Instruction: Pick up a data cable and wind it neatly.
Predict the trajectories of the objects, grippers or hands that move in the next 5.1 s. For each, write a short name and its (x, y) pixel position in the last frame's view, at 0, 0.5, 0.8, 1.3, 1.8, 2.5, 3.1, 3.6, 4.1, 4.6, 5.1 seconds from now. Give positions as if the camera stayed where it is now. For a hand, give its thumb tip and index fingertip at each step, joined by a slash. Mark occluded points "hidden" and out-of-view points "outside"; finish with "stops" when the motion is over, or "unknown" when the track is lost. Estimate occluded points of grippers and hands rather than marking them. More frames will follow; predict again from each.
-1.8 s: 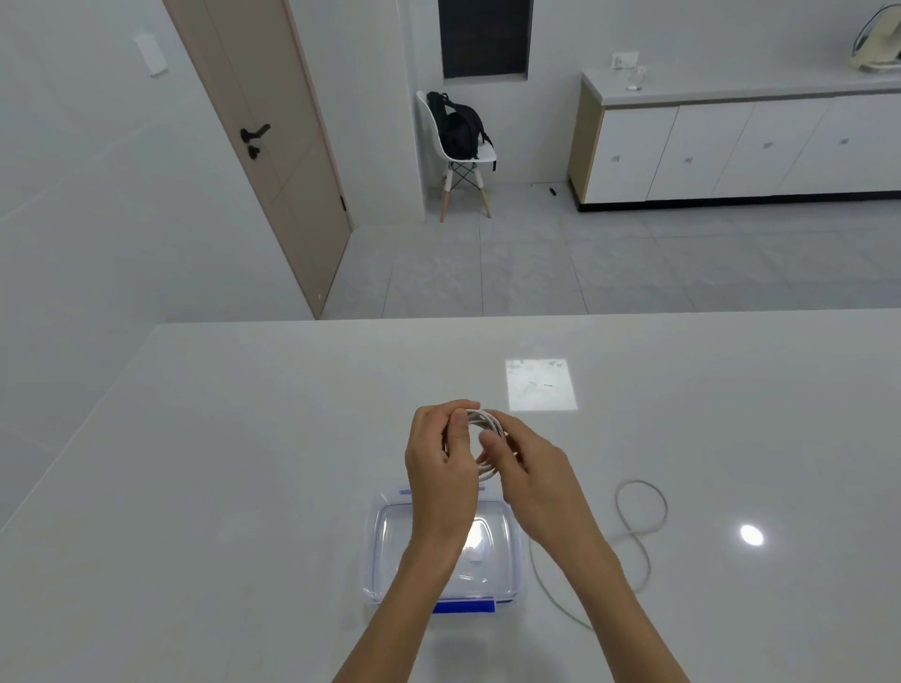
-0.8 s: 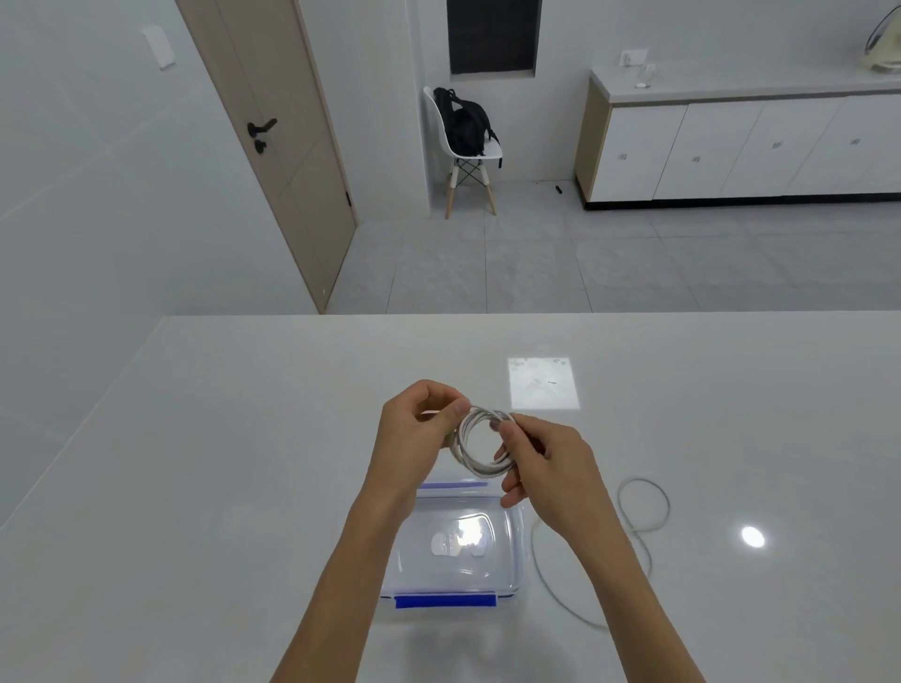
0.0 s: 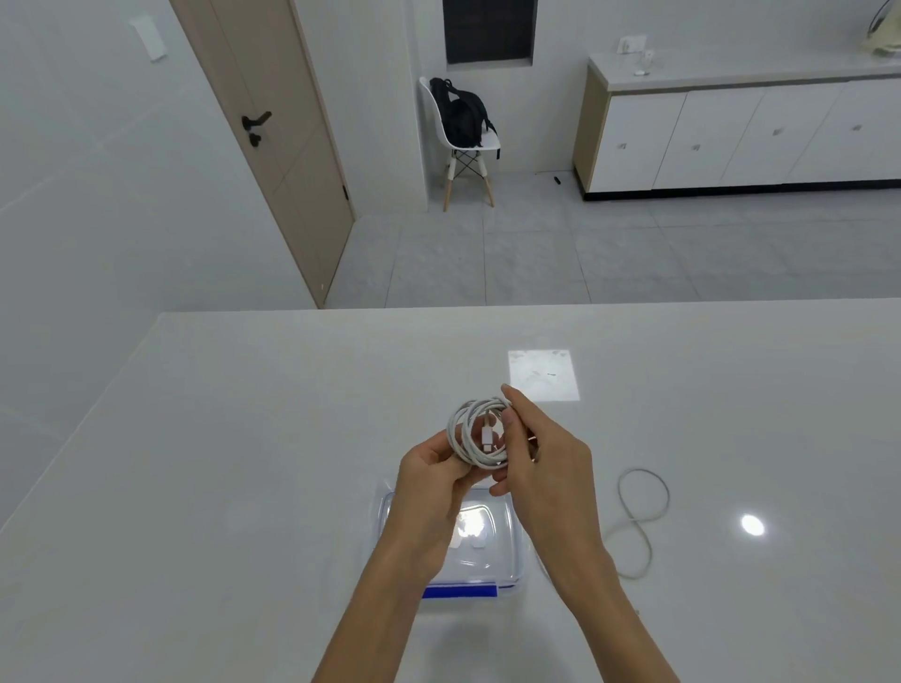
white data cable: (480, 431) (466, 438) (480, 455) (473, 444) (473, 446) (469, 450) (488, 464) (481, 438) (483, 474) (482, 443) (485, 459)
left hand: (476, 452)/(499, 425) (495, 440)/(463, 394) (486, 441)/(481, 421) (440, 407)/(447, 414) (435, 417)/(443, 421) (433, 408)/(441, 420) (450, 402)/(461, 412) (440, 391)/(456, 402) (452, 418)/(471, 436) (449, 429)/(460, 415) (485, 469)/(502, 447)
right hand: (512, 414)/(506, 382) (490, 434)/(476, 391) (494, 433)/(471, 427) (481, 424)/(463, 386) (456, 448)/(463, 413) (492, 425)/(474, 425) (477, 431)/(472, 444) (503, 410)/(493, 428) (479, 431)/(476, 435) (503, 420)/(489, 417) (496, 428)/(480, 434)

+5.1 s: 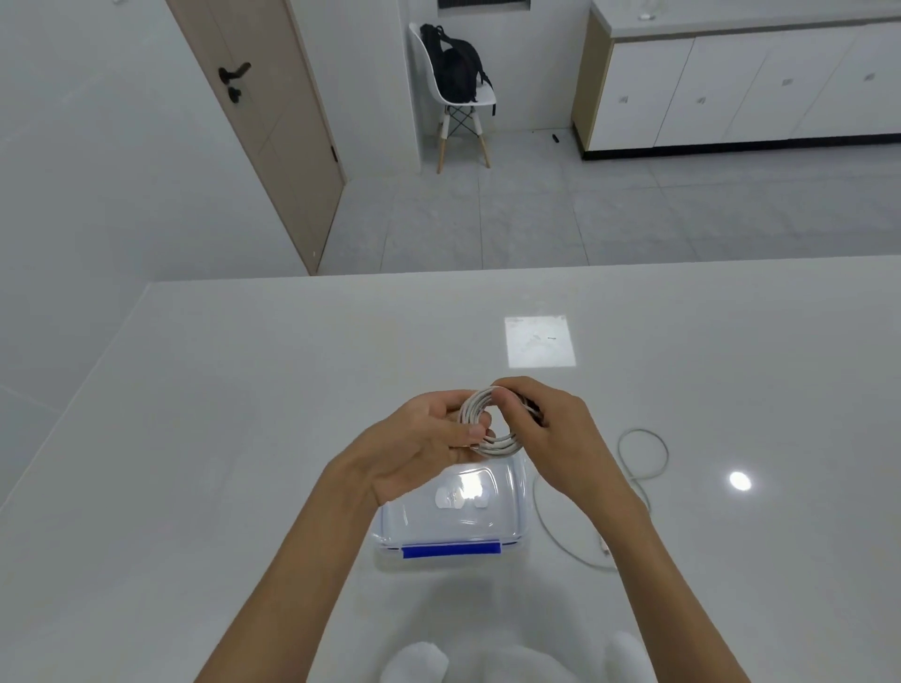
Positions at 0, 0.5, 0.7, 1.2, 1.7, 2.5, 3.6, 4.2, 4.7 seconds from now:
white data cable: (491, 421) (487, 402) (490, 420) (486, 420) (481, 455) (482, 479) (483, 465) (472, 443) (484, 440)
left hand: (492, 431)/(508, 409) (487, 417)/(488, 357) (477, 407)/(500, 388) (471, 405)/(494, 407) (460, 446)/(490, 448) (453, 466)/(483, 474) (458, 444)/(475, 439) (456, 436)/(473, 444) (461, 437)/(489, 436)
right hand: (502, 390)/(486, 396) (507, 373)/(494, 373) (495, 388)/(481, 396) (515, 400)/(502, 379) (507, 412)/(477, 410) (544, 426)/(530, 424) (477, 467)/(469, 460) (507, 472)/(494, 422) (520, 425)/(502, 422)

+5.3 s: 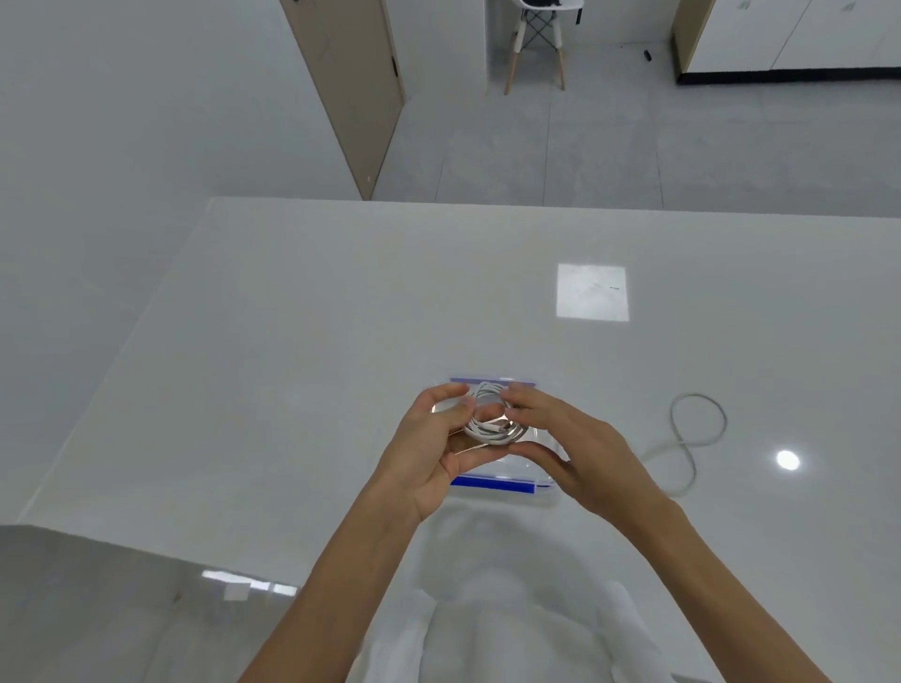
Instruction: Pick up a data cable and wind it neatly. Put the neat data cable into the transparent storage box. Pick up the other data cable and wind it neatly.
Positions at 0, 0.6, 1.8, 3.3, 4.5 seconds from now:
white data cable: (493, 414) (408, 408) (441, 396) (453, 407) (453, 407)
grayish-white data cable: (680, 446) (680, 446) (680, 446) (640, 464) (651, 445)
left hand: (477, 403)/(476, 394) (409, 405)/(413, 405) (410, 399)/(416, 389) (617, 499)/(621, 521) (614, 486)/(624, 488)
right hand: (513, 445)/(504, 407) (437, 443)/(420, 412) (462, 406)/(471, 397) (647, 506)/(660, 508) (645, 487)/(648, 485)

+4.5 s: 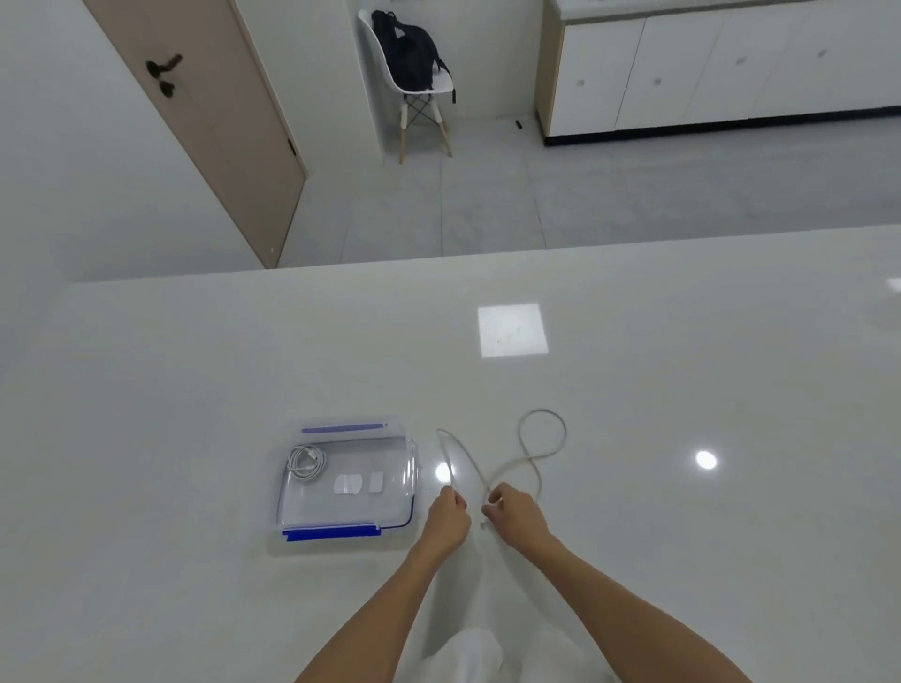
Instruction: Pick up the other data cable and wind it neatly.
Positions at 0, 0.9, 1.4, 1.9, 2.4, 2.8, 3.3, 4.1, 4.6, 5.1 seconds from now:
grayish-white data cable: (500, 465) (522, 476) (609, 370) (522, 383) (616, 472) (522, 402) (566, 383) (579, 336) (534, 360) (532, 340)
left hand: (456, 511)/(464, 511) (550, 411)/(552, 379) (543, 407)/(559, 428) (541, 336)/(541, 341) (626, 296)/(643, 311) (589, 223)/(645, 276) (607, 273)/(654, 245) (640, 294)/(674, 311) (550, 301)/(567, 329) (578, 271)/(620, 292)
right hand: (489, 507)/(494, 504) (560, 409)/(546, 410) (785, 267)/(754, 277) (628, 370)/(612, 368) (662, 272)/(639, 279) (579, 332)/(550, 320) (582, 297)/(528, 303) (576, 240)/(568, 271) (587, 363)/(570, 368) (515, 340)/(509, 379)

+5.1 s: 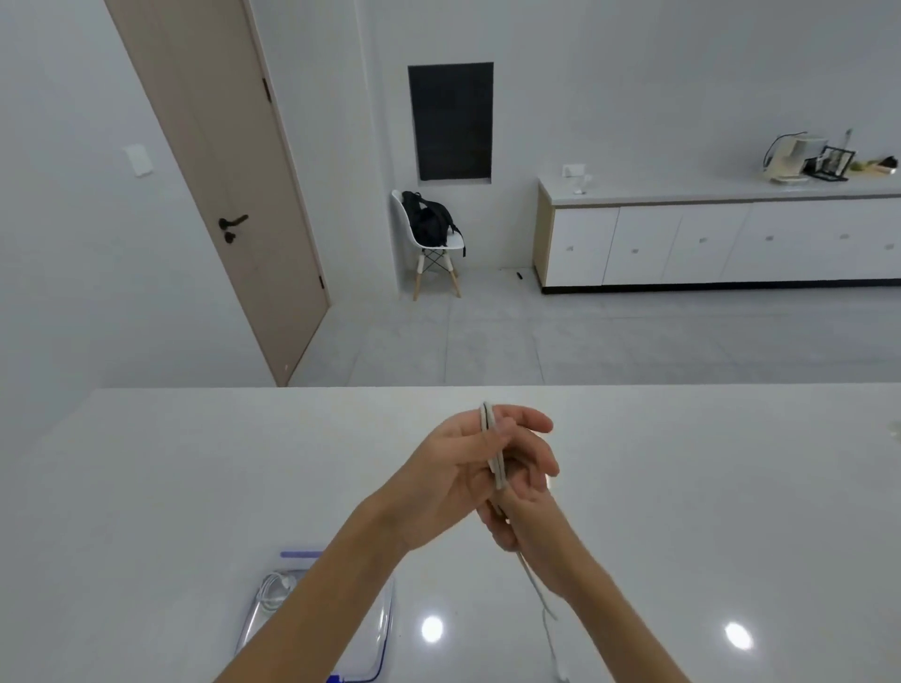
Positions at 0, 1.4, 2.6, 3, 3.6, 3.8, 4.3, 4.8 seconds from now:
grayish-white data cable: (497, 472) (510, 461) (497, 523) (465, 562) (458, 554) (472, 524) (493, 496) (490, 488)
left hand: (517, 419)/(552, 436) (502, 395)/(558, 443) (513, 454)/(535, 552) (517, 510)/(493, 558) (501, 540)/(496, 587) (512, 495)/(498, 556) (513, 464)/(493, 505) (469, 475)/(486, 475)
right hand: (480, 471)/(472, 506) (535, 501)/(541, 524) (535, 496)/(495, 484) (499, 536)/(483, 559) (485, 547)/(460, 553) (504, 527)/(487, 531) (518, 498)/(496, 478) (513, 478)/(493, 461)

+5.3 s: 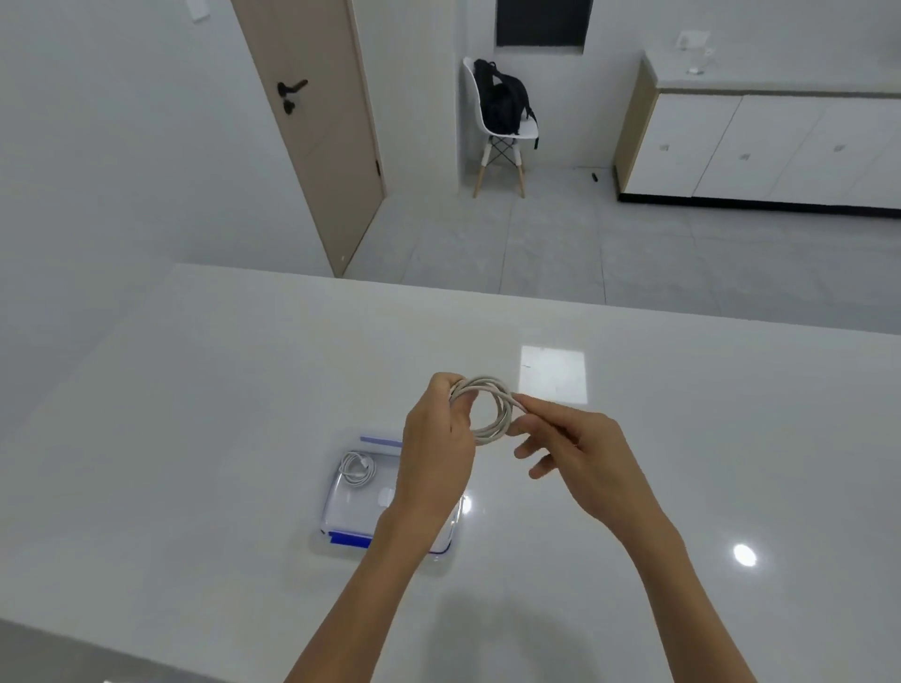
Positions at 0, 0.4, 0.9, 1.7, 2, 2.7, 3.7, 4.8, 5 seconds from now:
grayish-white data cable: (481, 408) (440, 426) (395, 397) (456, 371) (481, 401) (444, 405) (434, 390) (446, 424) (448, 422)
left hand: (468, 384)/(476, 391) (423, 395)/(425, 411) (386, 381)/(383, 378) (445, 338)/(450, 352) (474, 382)/(472, 406) (414, 382)/(430, 387) (397, 376)/(403, 375) (414, 417)/(417, 408) (428, 422)/(426, 414)
right hand: (525, 419)/(505, 393) (452, 417)/(439, 401) (414, 389)/(386, 400) (481, 396)/(482, 388) (494, 420)/(482, 437) (456, 399)/(451, 411) (460, 382)/(444, 369) (469, 409)/(466, 434) (477, 409)/(469, 435)

